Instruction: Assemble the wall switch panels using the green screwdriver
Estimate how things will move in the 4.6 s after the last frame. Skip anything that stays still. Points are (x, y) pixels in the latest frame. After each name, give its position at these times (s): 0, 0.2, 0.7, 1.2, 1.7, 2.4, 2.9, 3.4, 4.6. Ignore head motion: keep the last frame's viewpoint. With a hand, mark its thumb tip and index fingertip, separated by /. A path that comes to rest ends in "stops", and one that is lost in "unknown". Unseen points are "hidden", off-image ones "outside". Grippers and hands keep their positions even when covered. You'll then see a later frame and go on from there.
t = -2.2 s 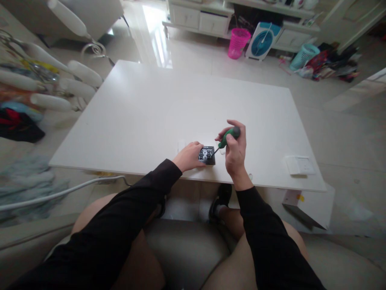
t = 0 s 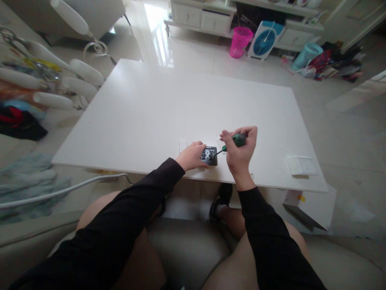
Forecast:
right hand: (223, 131)/(235, 134) (231, 131)/(237, 125) (227, 131)/(237, 127) (227, 130)/(238, 130) (227, 130)/(240, 130) (231, 128)/(239, 134) (221, 131)/(226, 131) (236, 131)/(234, 126) (230, 128)/(223, 128)

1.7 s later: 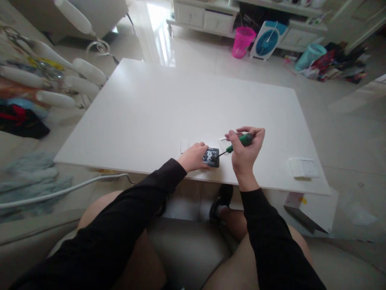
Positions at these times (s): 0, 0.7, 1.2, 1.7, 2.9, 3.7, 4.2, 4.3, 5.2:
green screwdriver: (238, 144) (235, 146) (228, 143) (233, 144) (228, 142) (235, 145) (229, 142) stops
right hand: (229, 131)/(243, 131) (234, 129)/(242, 136) (223, 132)/(228, 133) (238, 133)/(236, 127) (233, 130)/(226, 129) (228, 130)/(235, 136) (231, 130)/(227, 132) (230, 129)/(229, 132) (230, 132)/(228, 138)

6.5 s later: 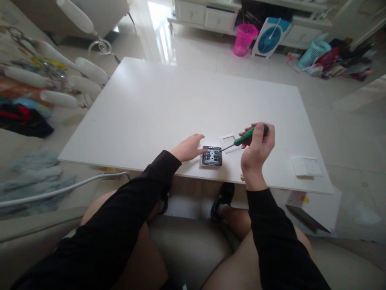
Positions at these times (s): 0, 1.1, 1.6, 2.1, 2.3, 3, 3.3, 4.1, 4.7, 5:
left hand: (205, 152)/(205, 140) (192, 151)/(195, 154) (194, 149)/(198, 149) (209, 147)/(209, 147) (210, 149)/(212, 149) (213, 153)/(211, 150) (213, 153)/(212, 150) (212, 154)/(214, 146) stops
right hand: (263, 121)/(254, 127) (268, 121)/(257, 127) (264, 121)/(254, 127) (266, 121)/(256, 128) (272, 122)/(261, 127) (268, 125)/(256, 127) (268, 125)/(256, 128) (272, 121)/(259, 127) (256, 122)/(258, 123) (258, 121)/(258, 125)

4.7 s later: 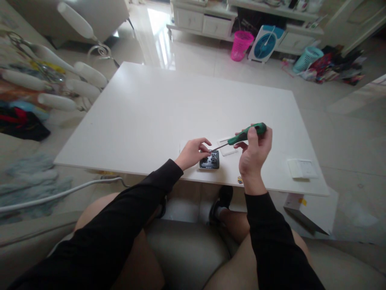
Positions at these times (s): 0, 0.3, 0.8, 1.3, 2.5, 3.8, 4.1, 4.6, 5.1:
green screwdriver: (241, 137) (240, 138) (240, 138) (240, 138) (234, 140) (228, 142) (226, 142) stops
left hand: (210, 155)/(211, 148) (210, 155)/(211, 148) (211, 157)/(212, 149) (206, 167)/(209, 147) (205, 167)/(209, 154) (205, 168)/(209, 154) (205, 169)/(208, 155) (206, 173)/(206, 158) (206, 173)/(207, 158)
right hand: (251, 127)/(253, 127) (253, 125)/(253, 130) (252, 126)/(254, 130) (250, 127)/(253, 129) (242, 129)/(245, 131) (230, 134)/(235, 133) (226, 137)/(230, 133) (218, 139)/(223, 135) (219, 138)/(224, 133)

